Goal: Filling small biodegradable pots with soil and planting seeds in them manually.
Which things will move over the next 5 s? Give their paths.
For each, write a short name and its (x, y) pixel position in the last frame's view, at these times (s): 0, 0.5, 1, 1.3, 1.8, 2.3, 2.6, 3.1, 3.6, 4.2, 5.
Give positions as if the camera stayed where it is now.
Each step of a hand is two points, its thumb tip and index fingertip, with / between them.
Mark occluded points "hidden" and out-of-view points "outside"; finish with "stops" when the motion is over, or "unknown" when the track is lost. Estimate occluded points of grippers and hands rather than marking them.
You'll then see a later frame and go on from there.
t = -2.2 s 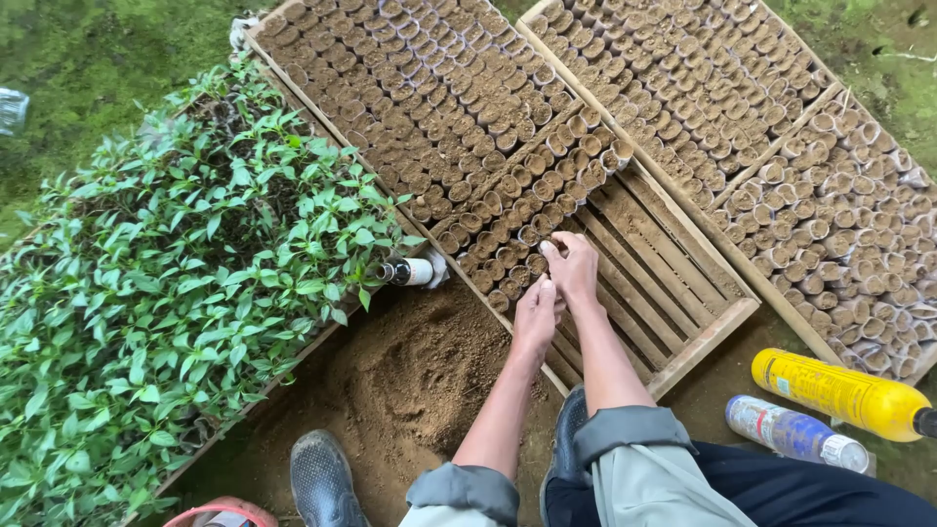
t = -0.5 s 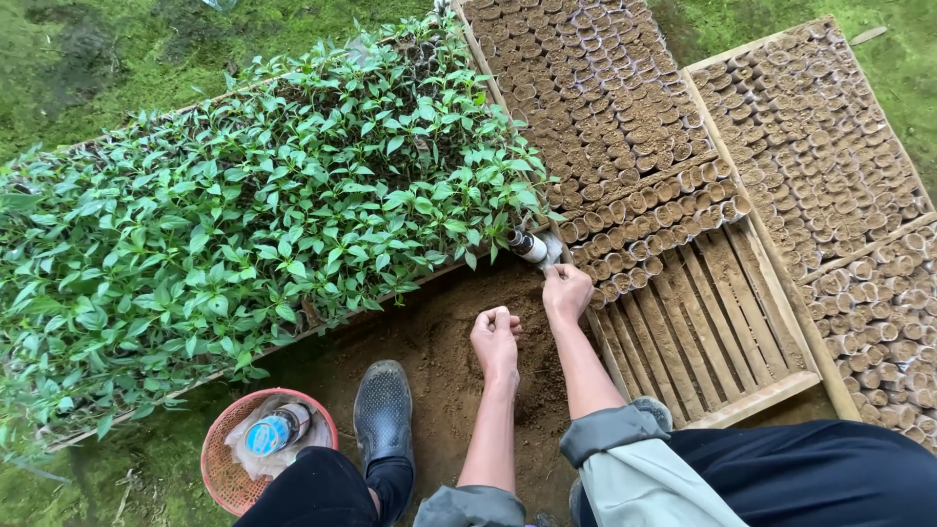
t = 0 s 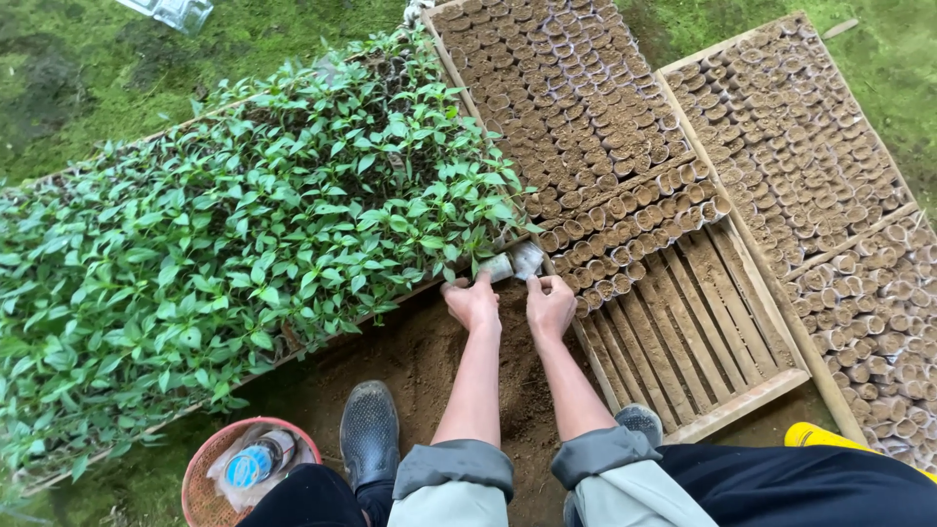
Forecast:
brown glass bottle with white label: (490, 271) (491, 272) (495, 278) (491, 269) (520, 253) (520, 250) (522, 240) stops
small translucent seedling pot sleeve: (527, 261) (530, 261) (526, 261) (532, 263) (548, 297) (547, 316) (555, 320) (509, 357) (509, 375) (518, 362) (502, 364)
left hand: (485, 272)/(466, 281) (478, 268)/(458, 289) (495, 274)/(460, 277) (505, 269)/(472, 262) (534, 257)/(518, 236) (529, 270)/(513, 240) (514, 311)/(516, 312) (500, 347)/(491, 340) (496, 362)/(486, 354) (504, 376)/(508, 363) (495, 363)/(494, 366)
right hand: (530, 281)/(534, 286) (535, 282)/(531, 285) (525, 275)/(531, 287) (534, 280)/(530, 282) (545, 310)/(539, 316) (549, 329)/(546, 327) (547, 334)/(548, 336) (506, 388)/(511, 389) (525, 387)/(528, 375) (524, 368)/(524, 361) (513, 372)/(508, 365)

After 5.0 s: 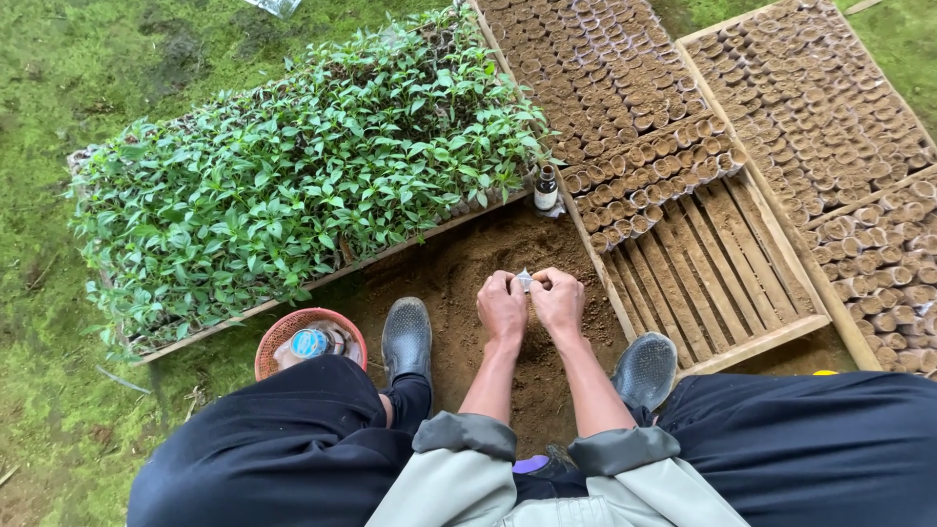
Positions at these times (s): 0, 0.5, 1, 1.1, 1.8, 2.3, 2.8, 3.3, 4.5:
small translucent seedling pot sleeve: (524, 281) (485, 279) (490, 277) (495, 276) (505, 275) (503, 277) (500, 280) (499, 271) (484, 277)
left hand: (518, 281)/(517, 285) (482, 282)/(482, 283) (486, 279)/(484, 279) (489, 279)/(488, 279) (502, 283)/(505, 280) (502, 283)/(504, 279) (499, 283)/(494, 272) (478, 281)/(488, 285) (466, 266)/(475, 263)
right hand: (533, 286)/(529, 281) (487, 290)/(494, 257) (511, 296)/(511, 288) (517, 288)/(518, 281) (518, 280)/(513, 267) (517, 281)/(507, 266) (511, 278)/(516, 278) (503, 275)/(502, 260) (508, 309)/(507, 298)

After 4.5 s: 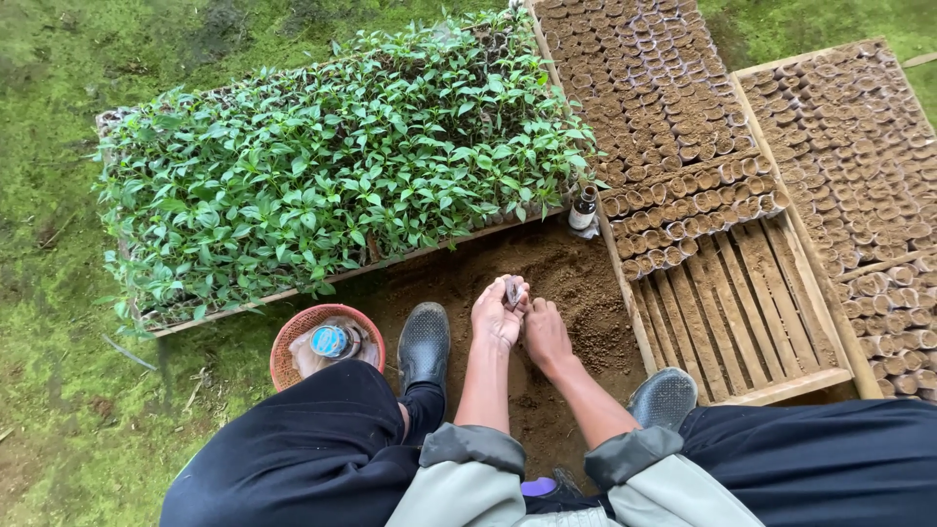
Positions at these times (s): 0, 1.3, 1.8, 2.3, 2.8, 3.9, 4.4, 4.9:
small translucent seedling pot sleeve: (512, 291) (522, 298) (523, 293) (525, 291) (527, 293) (524, 306) (524, 295) (519, 291)
right hand: (530, 326)/(530, 315) (541, 296)/(541, 285) (539, 292)/(537, 278) (542, 296)/(534, 279) (531, 312)/(526, 303) (530, 304)/(532, 299) (533, 297)/(535, 293) (535, 288)/(541, 284)

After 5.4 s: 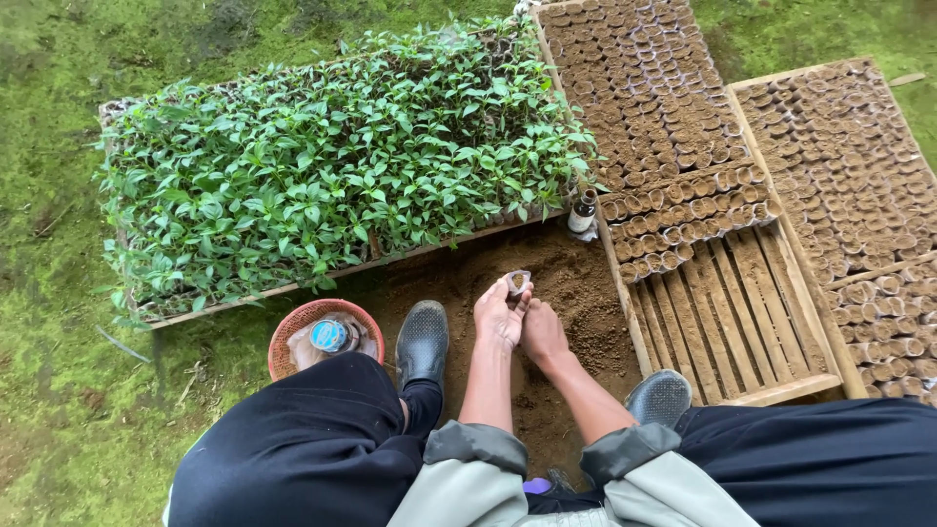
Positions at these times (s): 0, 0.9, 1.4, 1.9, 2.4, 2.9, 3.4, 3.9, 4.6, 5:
right hand: (518, 315)/(520, 321) (546, 275)/(544, 265) (545, 276)/(538, 266) (525, 292)/(523, 282) (504, 318)/(496, 319) (540, 275)/(538, 268) (528, 284)/(519, 272) (511, 279)/(525, 267) (507, 327)/(509, 326) (530, 277)/(530, 267)

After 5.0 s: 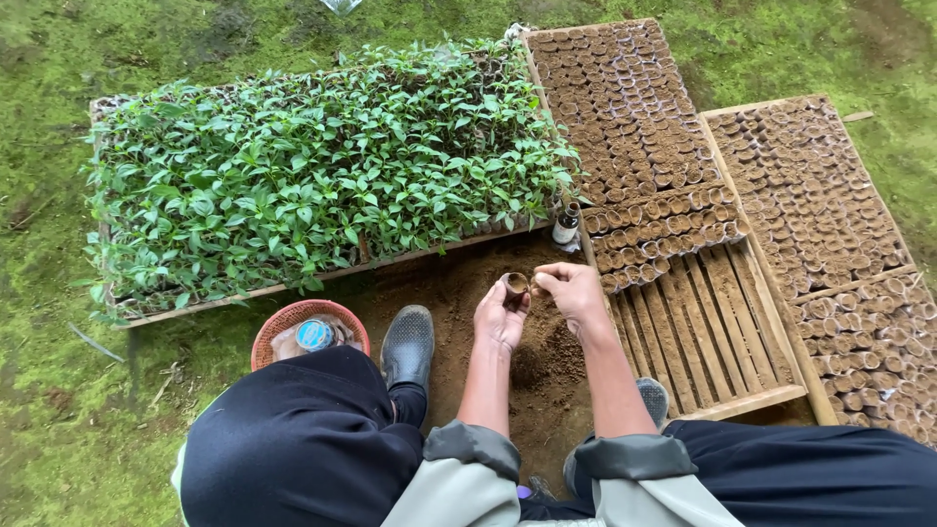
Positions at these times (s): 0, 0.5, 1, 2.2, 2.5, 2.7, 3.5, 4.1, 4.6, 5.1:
small translucent seedling pot sleeve: (515, 288) (517, 285) (519, 287) (691, 289) (711, 271) (711, 261) (696, 259) stops
small translucent seedling pot sleeve: hidden hidden hidden hidden hidden hidden hidden (593, 241) (604, 243) (577, 279)
left hand: (497, 280)/(506, 275) (498, 280)/(507, 275) (505, 277)/(514, 273) (700, 294)/(683, 282) (699, 285)/(693, 282) (695, 283)/(692, 280) (627, 292)/(622, 288) (564, 274)/(568, 278) (561, 276)/(563, 278) (565, 283)/(551, 274)
right hand: (538, 276)/(537, 267) (542, 276)/(543, 265) (516, 277)/(530, 270) (707, 290)/(710, 284) (721, 269)/(722, 265) (715, 258)/(717, 253) (707, 265)/(709, 264) (591, 244)/(591, 248) (609, 259)/(604, 260) (591, 288)/(590, 290)

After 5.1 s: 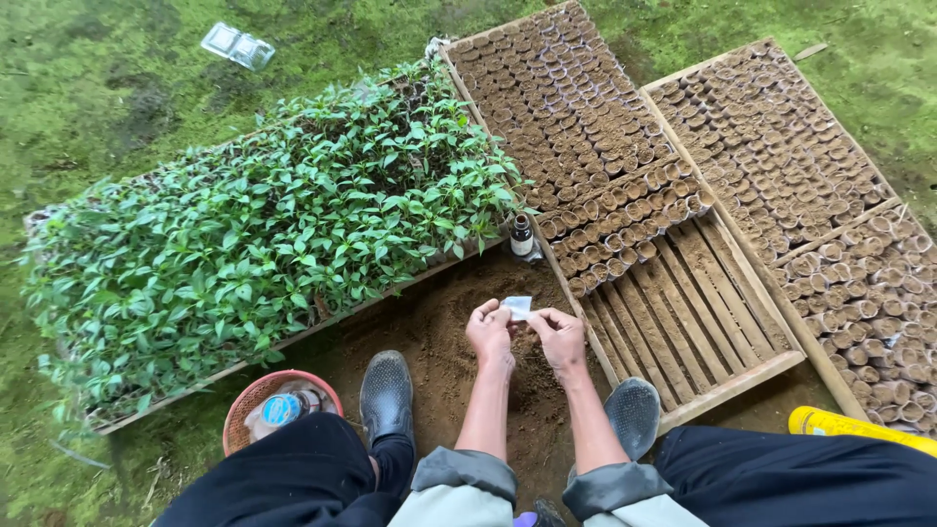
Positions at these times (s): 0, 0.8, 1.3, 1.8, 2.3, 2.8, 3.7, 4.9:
small translucent seedling pot sleeve: (515, 307) (525, 333) (524, 330) (520, 325) (491, 318) (461, 313) (484, 322) (492, 324)
left hand: (507, 311)/(494, 304) (511, 338)/(515, 324) (516, 337)/(514, 320) (511, 331)/(513, 327) (486, 325)/(487, 323) (456, 319)/(454, 318) (482, 329)/(483, 331) (495, 331)/(499, 331)
right hand: (528, 316)/(527, 320) (524, 332)/(527, 329) (526, 326)/(523, 325) (521, 329)/(518, 328) (513, 321)/(513, 319) (477, 330)/(486, 303) (488, 333)/(492, 327) (506, 327)/(504, 316)

